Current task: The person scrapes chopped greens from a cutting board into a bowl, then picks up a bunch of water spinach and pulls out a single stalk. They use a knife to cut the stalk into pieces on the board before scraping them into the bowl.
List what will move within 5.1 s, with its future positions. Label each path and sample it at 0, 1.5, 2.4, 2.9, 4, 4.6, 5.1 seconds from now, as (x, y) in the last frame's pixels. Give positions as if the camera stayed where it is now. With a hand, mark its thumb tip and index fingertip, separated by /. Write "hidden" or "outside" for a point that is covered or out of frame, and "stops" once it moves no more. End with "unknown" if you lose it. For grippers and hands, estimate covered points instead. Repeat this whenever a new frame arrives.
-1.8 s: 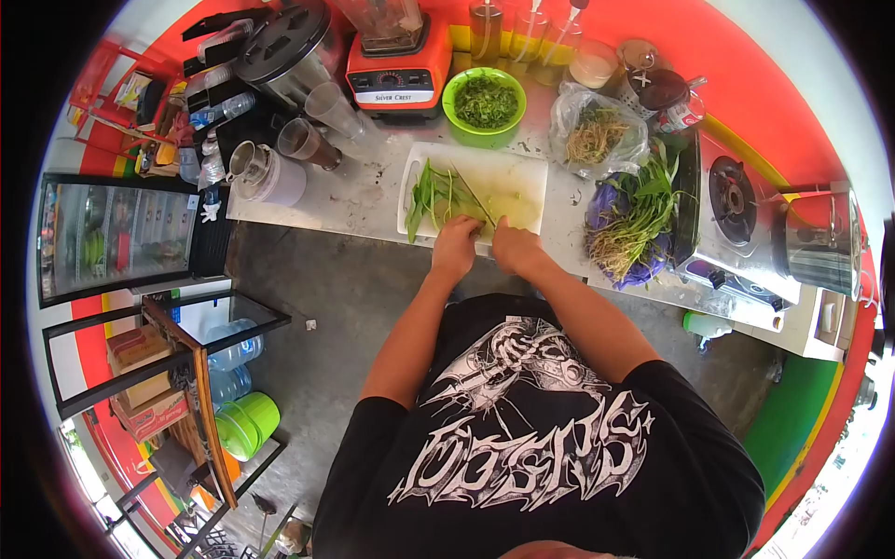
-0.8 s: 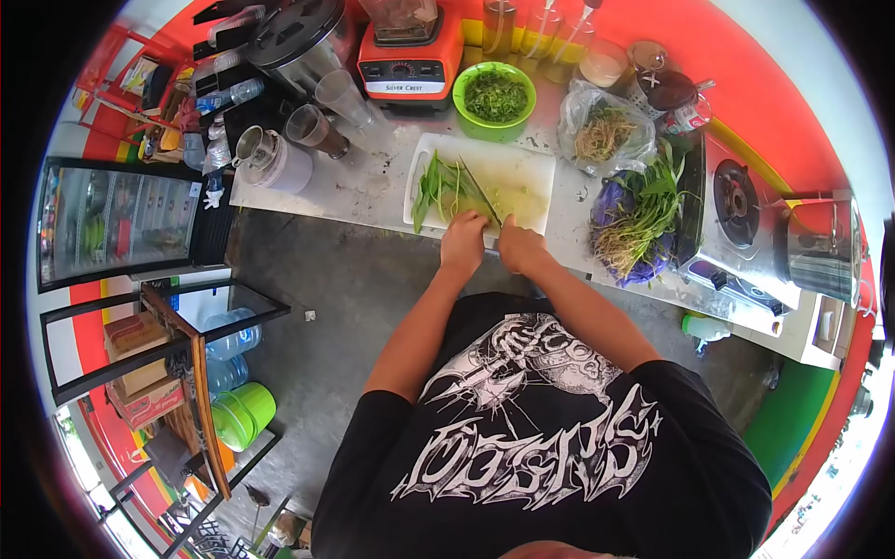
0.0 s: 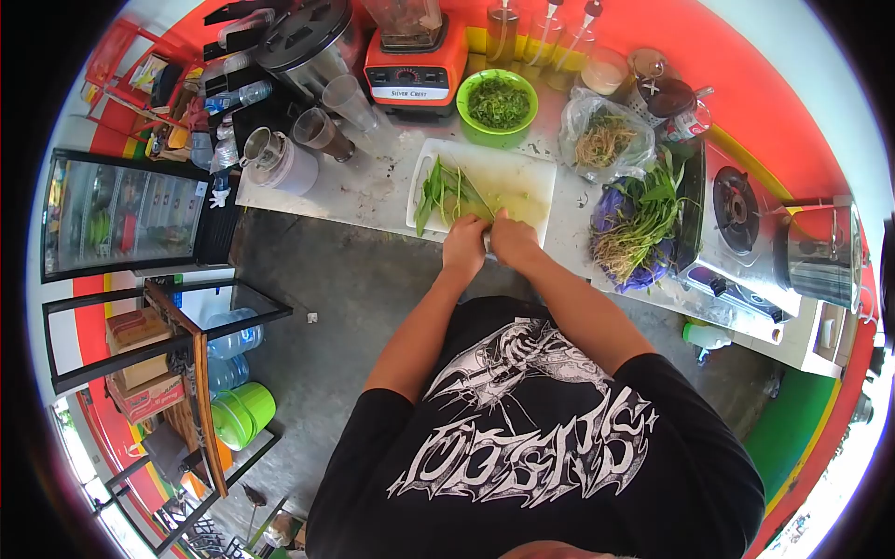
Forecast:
kitchen knife: (481, 200) (501, 192) (499, 190) (497, 189) (501, 191) (509, 202) (512, 215)
left hand: (479, 229)/(486, 226) (496, 214)/(500, 213) (497, 213)/(501, 211) (497, 213)/(502, 212) (494, 215)/(498, 207) (462, 226)/(452, 216) (455, 211)/(452, 203)
right hand: (502, 246)/(506, 221) (514, 234)/(521, 218) (513, 233)/(521, 218) (513, 233)/(522, 216) (511, 229)/(523, 217) (521, 232)/(531, 224) (534, 239)/(539, 225)

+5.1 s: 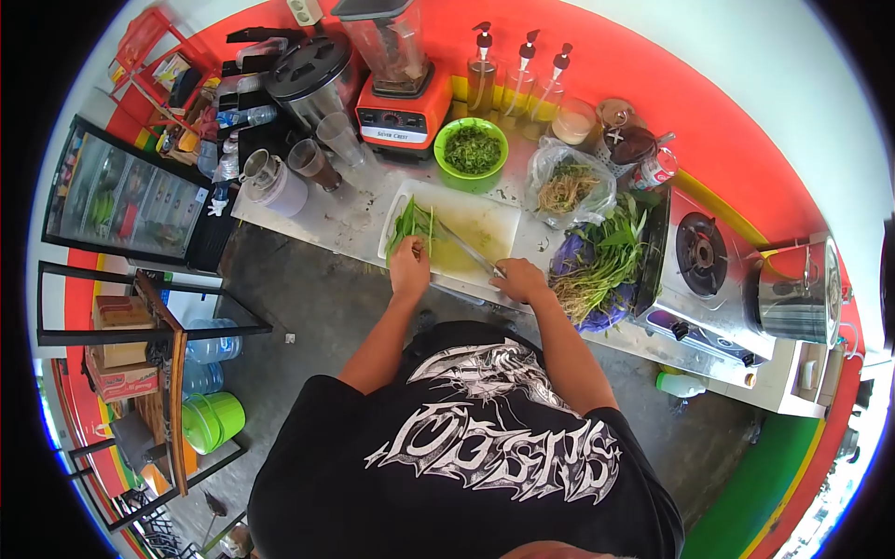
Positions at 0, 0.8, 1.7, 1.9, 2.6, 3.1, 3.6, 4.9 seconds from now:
kitchen knife: (474, 254) (491, 239) (479, 260) (474, 261) (467, 257) (465, 254) (465, 251) (462, 246)
left hand: (421, 247)/(419, 239) (423, 236)/(422, 230) (451, 251)/(456, 244) (440, 254)/(452, 245) stops
right hand: (492, 278)/(499, 266) (500, 268)/(512, 256) (476, 282)/(488, 284) (471, 285)/(484, 288) (456, 287)/(471, 290) (452, 283)/(467, 288) (451, 279)/(465, 284) (447, 275)/(462, 280)

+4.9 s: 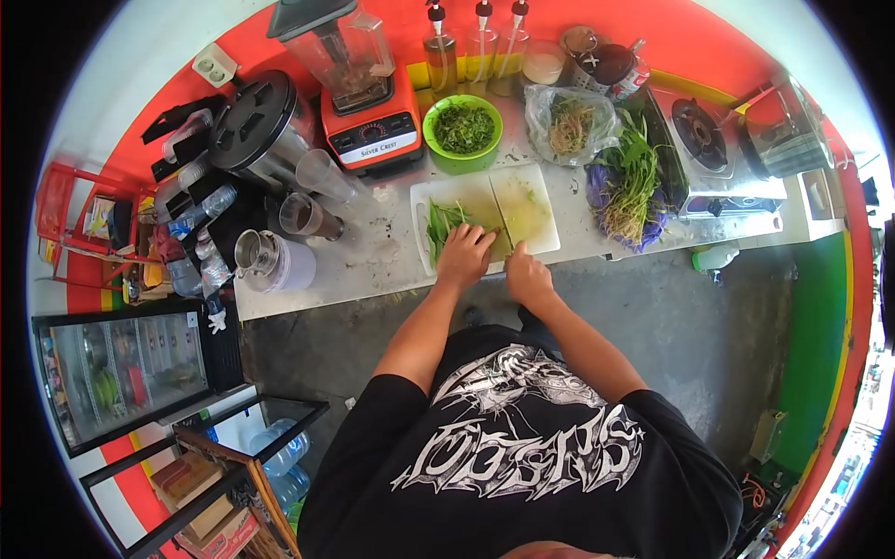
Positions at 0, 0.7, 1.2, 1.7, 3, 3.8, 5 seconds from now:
kitchen knife: (505, 224) (503, 223) (503, 227) (502, 229) (497, 235) (512, 236) (510, 254)
right hand: (507, 258)/(522, 256) (505, 251)/(519, 248) (506, 257)/(521, 255) (507, 258)/(521, 254) (517, 267)/(524, 258) (525, 268)/(538, 262) (532, 281)/(536, 271)

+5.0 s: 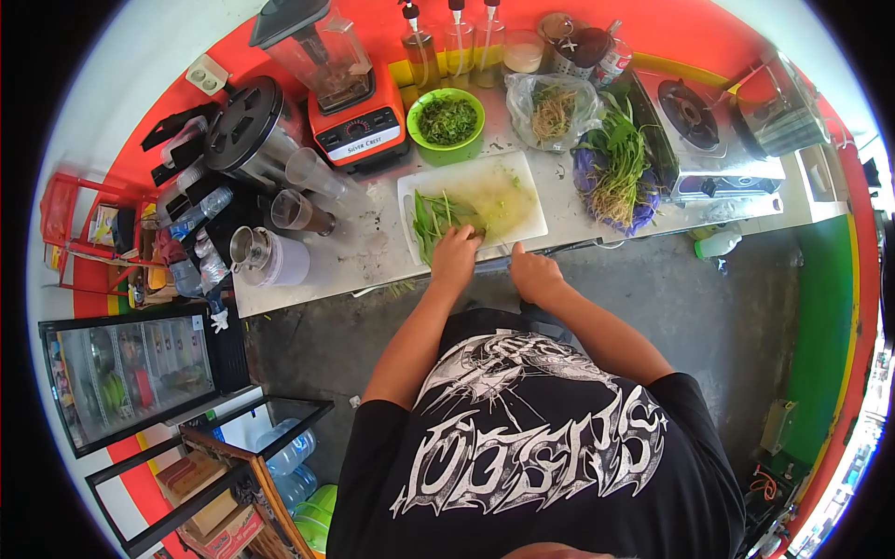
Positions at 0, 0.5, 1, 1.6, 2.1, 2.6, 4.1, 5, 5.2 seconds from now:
kitchen knife: (496, 240) (497, 235) (494, 234) (490, 231) (488, 231) (487, 233) (480, 238) (471, 225) (491, 214)
right hand: (520, 267)/(523, 256) (513, 267)/(526, 258) (510, 269)/(522, 262) (506, 262)/(518, 253) (500, 263)/(514, 255) (499, 266)/(512, 257) (500, 274)/(504, 262) (486, 253)/(499, 247) (499, 244)/(514, 240)

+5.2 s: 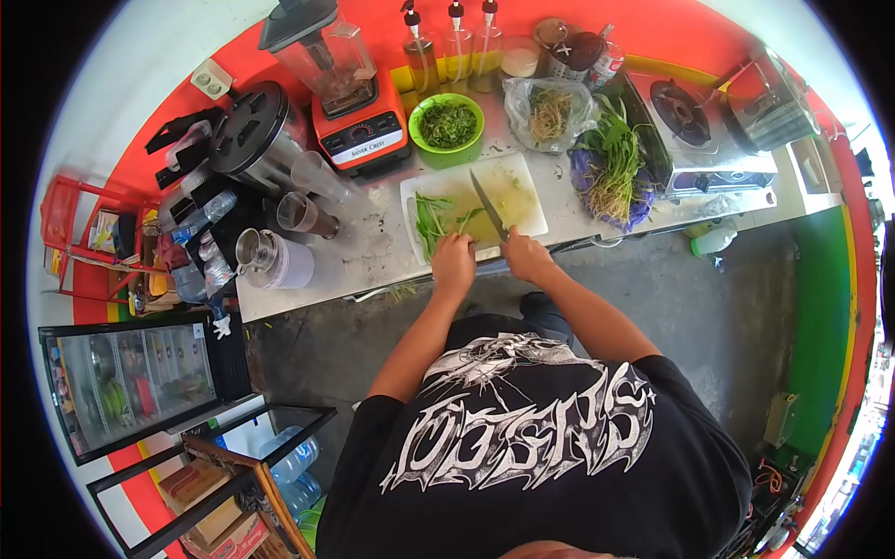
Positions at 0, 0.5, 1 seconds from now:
left hand: (470, 243)/(471, 239) (483, 228)/(482, 226) (484, 229)/(480, 223)

